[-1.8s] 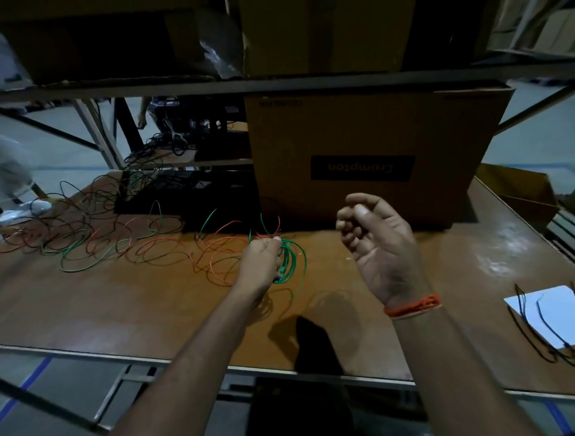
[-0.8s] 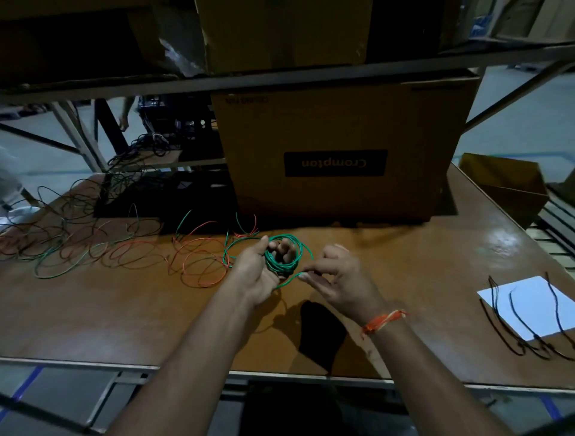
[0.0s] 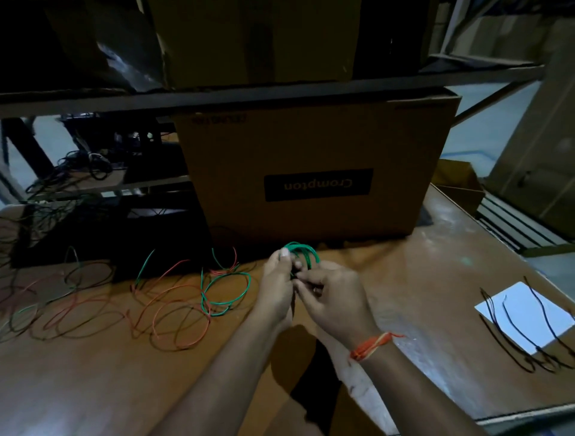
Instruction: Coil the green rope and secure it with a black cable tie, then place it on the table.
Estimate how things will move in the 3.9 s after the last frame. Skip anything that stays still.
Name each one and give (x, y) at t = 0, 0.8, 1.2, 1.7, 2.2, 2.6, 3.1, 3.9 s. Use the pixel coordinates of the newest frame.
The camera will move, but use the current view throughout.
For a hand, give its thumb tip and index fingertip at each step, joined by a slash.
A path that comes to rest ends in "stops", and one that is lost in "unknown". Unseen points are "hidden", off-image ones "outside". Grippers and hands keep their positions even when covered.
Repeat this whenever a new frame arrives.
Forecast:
green rope: (302, 255) (338, 283) (383, 289) (391, 307) (392, 288) (403, 292) (427, 303) (447, 319)
left hand: (286, 248)/(299, 261) (323, 264)/(338, 274) (366, 265)/(382, 265) (374, 256)/(378, 274) (385, 272)/(389, 271) (398, 273)/(398, 275) (422, 280)/(419, 284) (447, 298)/(443, 300)
right hand: (299, 279)/(296, 278) (348, 278)/(346, 266) (389, 281)/(385, 258) (389, 288)/(382, 275) (396, 271)/(393, 265) (408, 275)/(406, 270) (436, 285)/(435, 277) (467, 296)/(459, 300)

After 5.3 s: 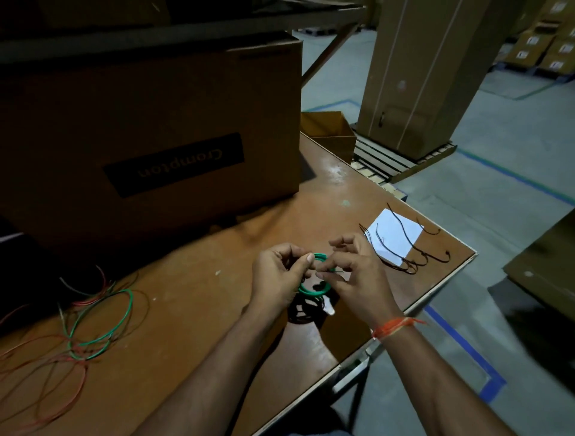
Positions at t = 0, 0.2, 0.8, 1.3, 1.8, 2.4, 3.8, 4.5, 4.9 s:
green rope: (314, 276) (308, 273) (311, 272) (328, 258) (358, 253) (367, 251) (366, 265) (366, 266) (362, 268)
black cable tie: (327, 271) (308, 257) (308, 255) (323, 237) (360, 230) (369, 225) (366, 235) stops
left hand: (309, 256)/(309, 259) (301, 255)/(302, 257) (303, 256)/(302, 260) (318, 241)/(320, 245) (345, 235)/(341, 238) (355, 231)/(358, 234) (364, 242)/(362, 244) (362, 244)/(364, 245) (357, 243)/(363, 245)
right hand: (320, 275)/(319, 272) (318, 267)/(318, 265) (320, 263)/(320, 259) (333, 241)/(332, 237) (367, 233)/(368, 232) (380, 221)/(385, 221) (376, 242)/(369, 233) (374, 240)/(369, 235) (373, 239)/(365, 232)

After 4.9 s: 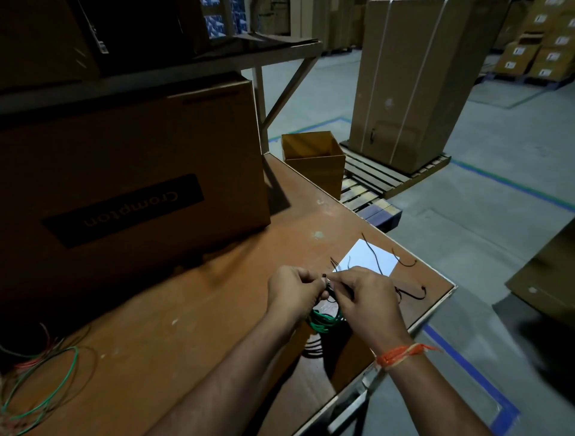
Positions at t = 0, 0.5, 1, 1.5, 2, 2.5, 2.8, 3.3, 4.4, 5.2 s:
green rope: (325, 315) (325, 315) (315, 307) (300, 296) (279, 286) (266, 274) (267, 278) (273, 288) (264, 282) (287, 262)
black cable tie: (327, 281) (329, 281) (319, 259) (303, 257) (277, 241) (254, 230) (257, 229) (272, 235) (252, 236) (301, 229)
left hand: (322, 285)/(326, 287) (325, 286)/(328, 291) (308, 276)/(312, 283) (299, 276)/(299, 279) (278, 258)/(279, 267) (258, 247)/(261, 251) (260, 252)/(264, 250) (268, 258)/(274, 268) (256, 258)/(260, 258) (280, 248)/(275, 233)
right hand: (334, 282)/(326, 274) (327, 276)/(331, 283) (327, 234)/(322, 243) (313, 218)/(308, 227) (296, 213)/(290, 219) (277, 270)/(264, 267) (275, 253)/(270, 249) (272, 234)/(262, 239) (268, 270)/(268, 260) (300, 248)/(296, 249)

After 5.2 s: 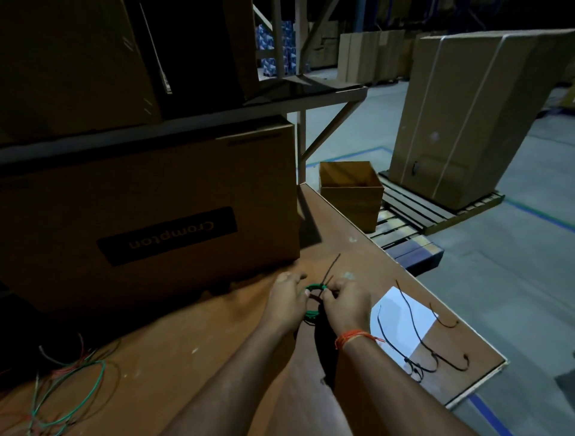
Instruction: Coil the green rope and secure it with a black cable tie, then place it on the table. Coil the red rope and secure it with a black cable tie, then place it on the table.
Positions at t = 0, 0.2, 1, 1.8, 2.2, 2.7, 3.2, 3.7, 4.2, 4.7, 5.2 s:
green rope: (314, 303) (312, 299) (318, 297) stops
red rope: (13, 423) (13, 423) (13, 423) (13, 423) (13, 423) outside outside outside outside outside outside
black cable tie: (331, 270) (334, 276) (338, 273) stops
left hand: (307, 287)/(304, 270) (309, 293)/(302, 277) (315, 300)/(310, 288) (193, 359)/(193, 348) outside outside outside outside outside outside outside
right hand: (328, 290)/(324, 290) (329, 287)/(331, 287) (328, 285)/(330, 282) (222, 337)/(219, 332) outside/(71, 432) outside outside outside outside outside outside

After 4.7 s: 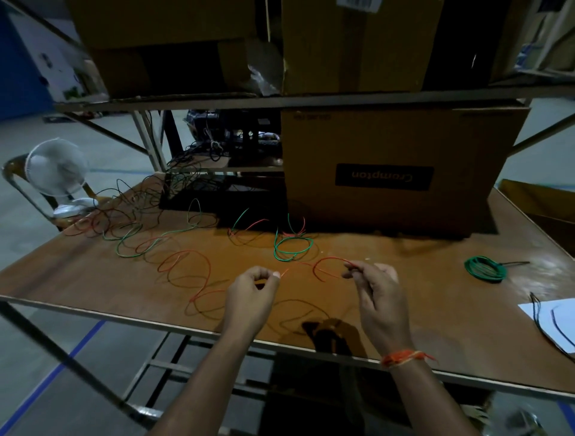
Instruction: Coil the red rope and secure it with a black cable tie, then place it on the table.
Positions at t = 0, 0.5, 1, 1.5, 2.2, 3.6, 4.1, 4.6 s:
red rope: (305, 267) (331, 266) (313, 263) (315, 263) (308, 259) (277, 279) (264, 295) (228, 288)
left hand: (276, 271)/(277, 282) (311, 268)/(316, 267) (290, 257)/(291, 251) (300, 270)/(290, 260) (295, 265)/(297, 269) (257, 247)/(263, 254) (246, 266)/(252, 281) (186, 259)/(192, 271)
right hand: (358, 272)/(345, 265) (350, 257)/(341, 251) (334, 274)/(330, 269) (335, 265)/(329, 258) (323, 264)/(325, 254) (302, 317)/(308, 319) (301, 329)/(311, 344) (253, 275)/(255, 286)

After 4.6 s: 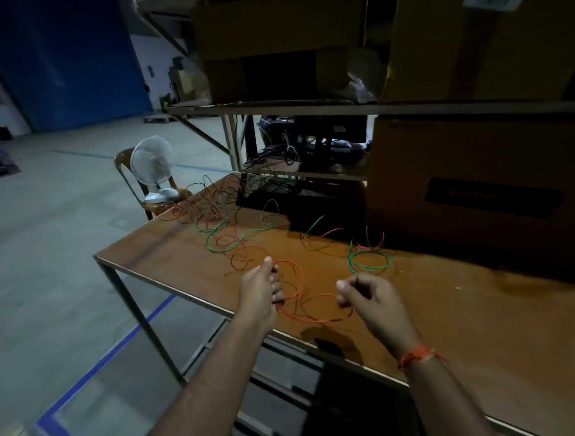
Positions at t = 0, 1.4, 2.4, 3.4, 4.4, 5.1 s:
red rope: (296, 292) (210, 271) (347, 335) (353, 354) (387, 374) (411, 368)
left hand: (270, 258)/(276, 270) (182, 247)/(188, 256) (327, 288)/(337, 308) (338, 313)/(343, 328) (377, 338)/(392, 327) (396, 329)/(416, 351)
right hand: (339, 285)/(340, 297) (217, 260)/(205, 259) (376, 363)/(382, 391) (352, 404)/outside (400, 370)/(396, 353) (426, 409)/(423, 405)

